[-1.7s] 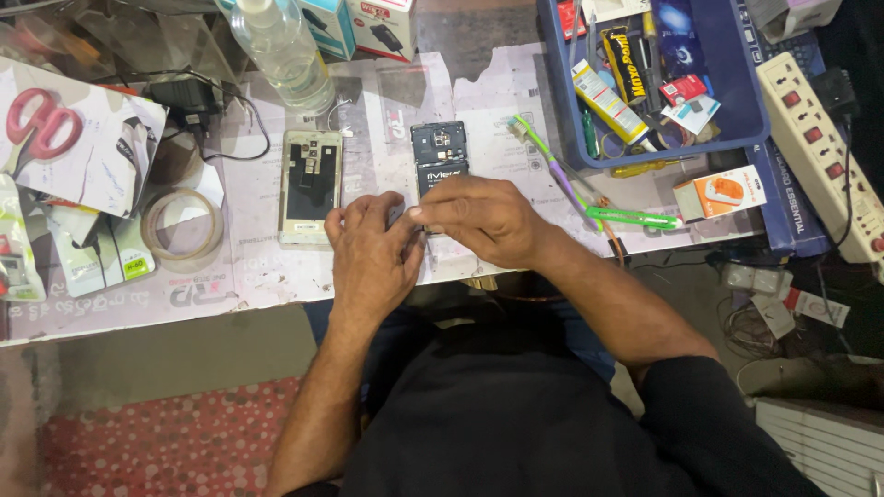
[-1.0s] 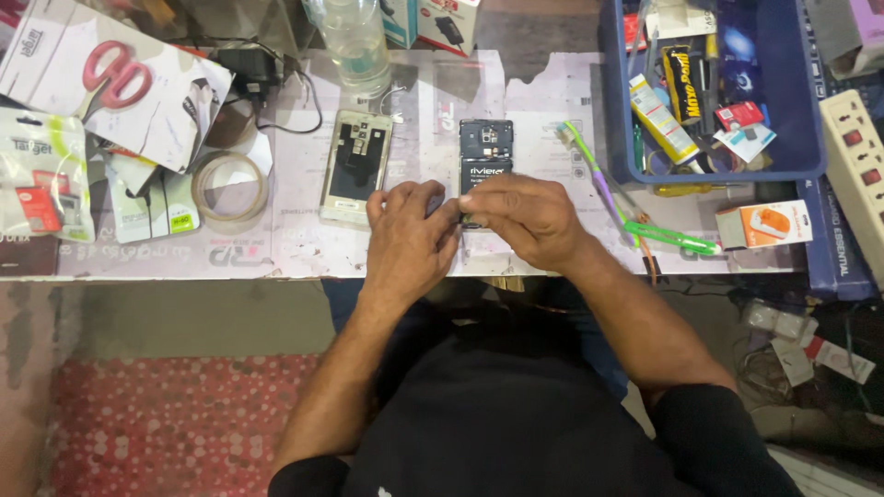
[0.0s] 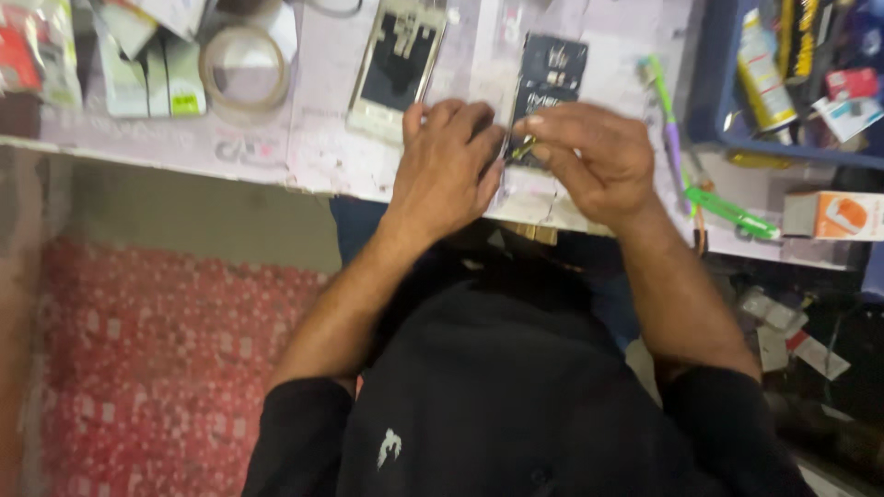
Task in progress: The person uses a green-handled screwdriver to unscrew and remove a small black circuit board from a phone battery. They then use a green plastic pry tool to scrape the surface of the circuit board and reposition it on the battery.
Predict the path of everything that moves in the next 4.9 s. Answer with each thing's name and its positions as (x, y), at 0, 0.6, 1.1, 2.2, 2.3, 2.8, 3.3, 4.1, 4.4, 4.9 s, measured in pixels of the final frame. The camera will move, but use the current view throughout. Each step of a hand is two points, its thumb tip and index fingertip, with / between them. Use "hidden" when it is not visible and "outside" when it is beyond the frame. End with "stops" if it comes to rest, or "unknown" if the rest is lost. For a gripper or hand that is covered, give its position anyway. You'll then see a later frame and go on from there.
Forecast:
green-handled screwdriver: (525, 148) (527, 151) (525, 152) (558, 128) (553, 130) (616, 107) (638, 127) (661, 143) (658, 147) (652, 150)
left hand: (500, 165)/(501, 132) (500, 167)/(496, 130) (501, 168)/(497, 129) (501, 175)/(500, 146) (503, 179)/(500, 151) (439, 147)/(433, 145) (405, 125)/(401, 116) (502, 180)/(502, 148) (499, 183)/(505, 147) (494, 179)/(502, 149)
right hand: (532, 146)/(531, 124) (529, 147)/(529, 130) (531, 153)/(532, 135) (573, 127)/(594, 90) (569, 130)/(590, 93) (629, 101)/(671, 64) (649, 117)/(689, 85) (666, 144)/(726, 106) (662, 149)/(718, 111) (655, 149)/(705, 112)

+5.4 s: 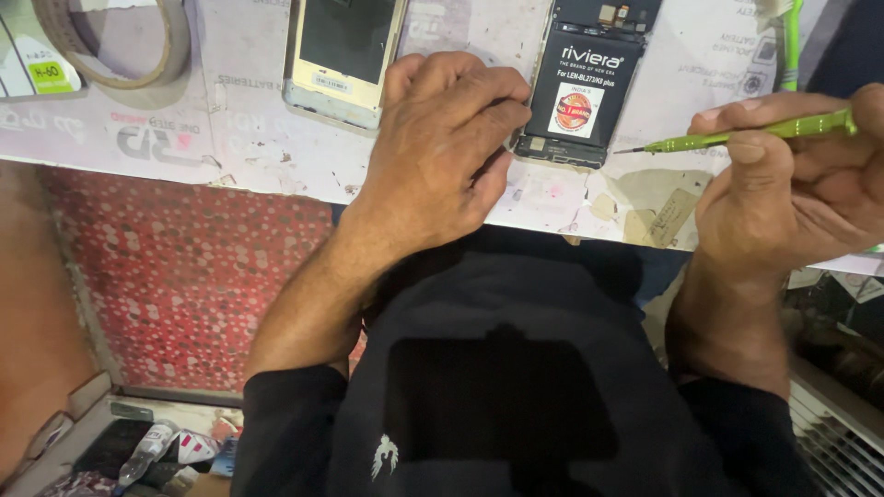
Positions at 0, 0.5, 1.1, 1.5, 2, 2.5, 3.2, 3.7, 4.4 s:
green-handled screwdriver: (739, 135) (719, 144) (666, 134) (626, 119) (773, 131) hidden hidden (720, 111) (726, 137)
left hand: (508, 158)/(523, 117) (511, 160)/(521, 120) (519, 156)/(522, 128) (524, 143)/(527, 123) (509, 161)/(506, 158) (519, 159)/(510, 159) (513, 164)/(514, 157) (518, 150)/(533, 131) (361, 45)/outside
right hand: (752, 129)/(850, 85) (729, 134)/(826, 99) (690, 118)/(767, 88) (664, 95)/(728, 66) (726, 132)/(753, 86) (599, 195)/(579, 150) (627, 203)/(613, 151) (707, 119)/(734, 106) (678, 102)/(713, 83)

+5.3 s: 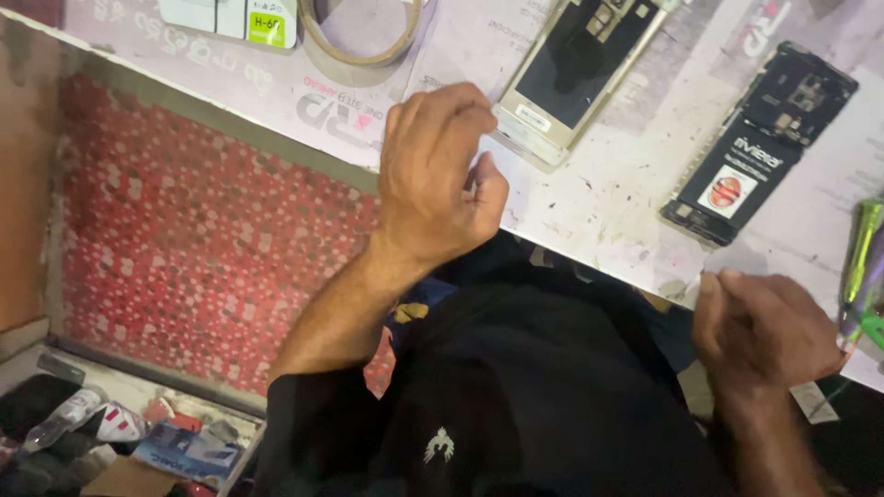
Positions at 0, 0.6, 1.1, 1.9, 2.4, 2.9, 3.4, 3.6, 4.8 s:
left hand: (489, 162)/(493, 113) (508, 169)/(523, 144) (486, 170)/(502, 122) (486, 205)/(457, 184) (469, 201)/(405, 146) (470, 156)/(447, 194) (490, 154)/(470, 179) (502, 150)/(477, 175) (535, 29)/(538, 13)
right hand: (713, 277)/(723, 275) (716, 326)/(735, 299) (718, 319)/(738, 295) (753, 320)/(822, 278) outside (854, 312)/(826, 305) (840, 284)/(828, 287) (835, 270)/(820, 284) (834, 261)/(828, 270)

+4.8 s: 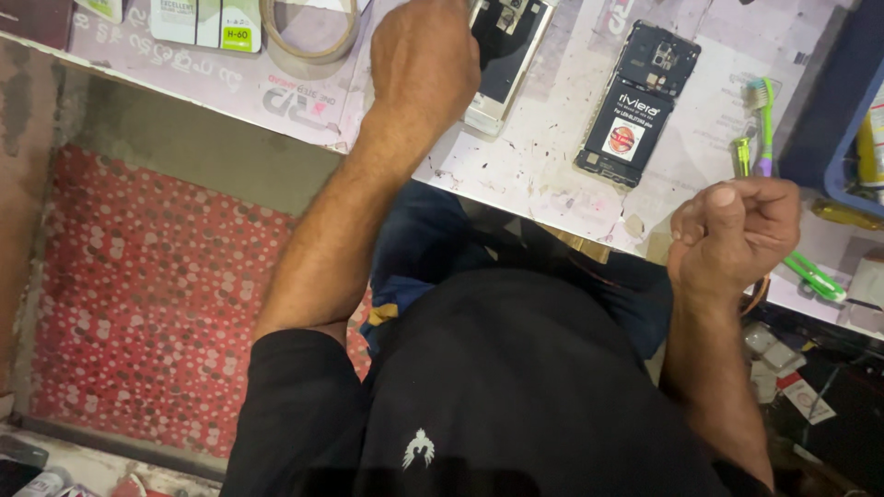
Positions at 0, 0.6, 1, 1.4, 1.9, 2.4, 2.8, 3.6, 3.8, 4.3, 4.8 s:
gold phone back cover: (506, 48) (514, 64) (524, 67) (513, 82) (490, 74) (477, 69) (477, 64) (468, 76) (468, 78) (462, 81) (452, 73)
left hand: (458, 33)/(458, 22) (475, 48)/(476, 4) (485, 47)/(491, 29) (491, 79)/(505, 85) (467, 76)/(489, 59) (446, 56)/(503, 49) (433, 36)/(506, 55) (425, 41)/(502, 65) (424, 37)/(504, 63) (411, 43)/(494, 71) (391, 36)/(482, 74)
right hand: (729, 188)/(731, 201) (591, 159)/(605, 133) (538, 136)/(529, 114) (534, 161)/(552, 117) (460, 220)/(465, 159) (457, 211)/(451, 156) (448, 213)/(446, 146) (472, 220)/(480, 167) (473, 220)/(480, 168) (452, 252)/(447, 196) (542, 251)/(586, 180)

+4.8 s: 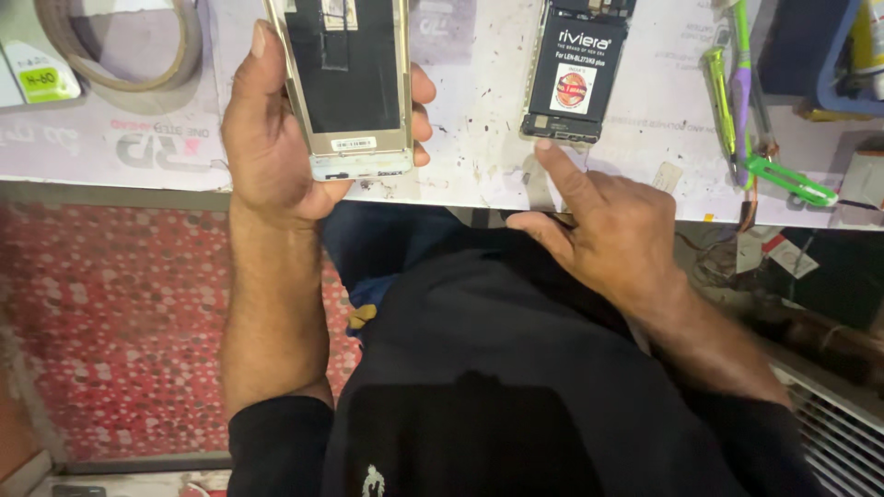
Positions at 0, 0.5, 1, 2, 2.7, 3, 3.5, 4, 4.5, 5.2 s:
gold phone back cover: (345, 66) (369, 54) (367, 56) (428, 51) (410, 51) (414, 92) stops
green plastic utility knife: (791, 181) (791, 181) (791, 181) (791, 181) (785, 187) (840, 162) (661, 144) (673, 138) (868, 103) (686, 123)
left hand: (251, 29)/(387, 46) (242, 28)/(374, 53) (243, 31)/(382, 44) (355, 31)/(353, 21) (331, 68)/(306, 21) (475, 114)/(474, 69) (524, 128)/(537, 115) (537, 142)/(531, 125) (531, 118)/(530, 108) (535, 148)/(541, 112)
right hand: (512, 227)/(545, 141) (504, 224)/(538, 138) (546, 216)/(597, 133) (762, 163)/(806, 132) (798, 198)/(811, 170) (818, 193)/(823, 188) (692, 194)/(663, 130) (715, 161)/(695, 176) (866, 136)/(845, 63) (656, 134)/(663, 112)

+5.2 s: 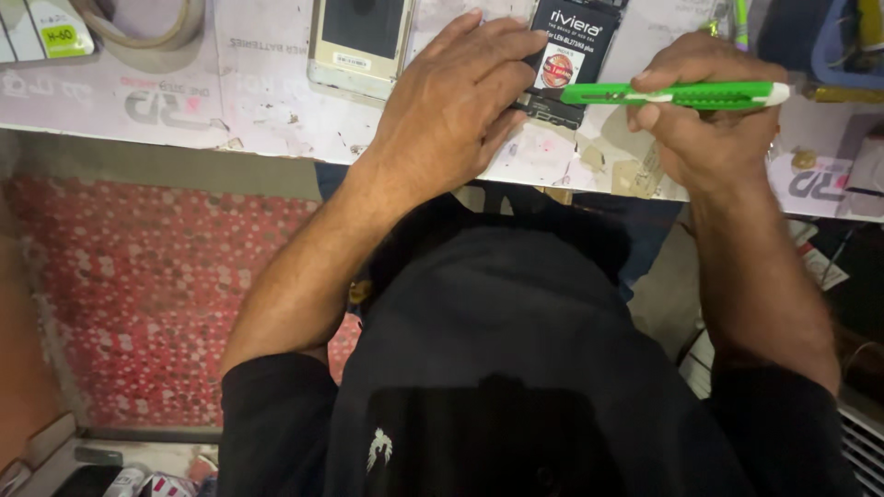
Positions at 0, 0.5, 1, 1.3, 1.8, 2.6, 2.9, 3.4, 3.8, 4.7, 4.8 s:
green plastic utility knife: (670, 95) (684, 100) (683, 76) (681, 72) (681, 67) (708, 63) (646, 98) (633, 101) (640, 106) (638, 93) (641, 94)
left hand: (522, 120)/(526, 82) (517, 119)/(535, 64) (528, 126)/(528, 84) (530, 123)/(527, 87) (527, 121)/(526, 85) (518, 111)/(537, 86) (518, 113)/(536, 86) (520, 112)/(530, 85) (506, 118)/(528, 72) (507, 114)/(518, 87) (507, 113)/(518, 86)
right hand: (642, 108)/(647, 85) (653, 110)/(657, 88) (664, 88)/(662, 66) (663, 79)/(660, 66) (661, 74)/(653, 64) (690, 66)/(685, 44) (576, 137)/(610, 101) (571, 133)/(596, 105) (573, 130)/(602, 107) stops

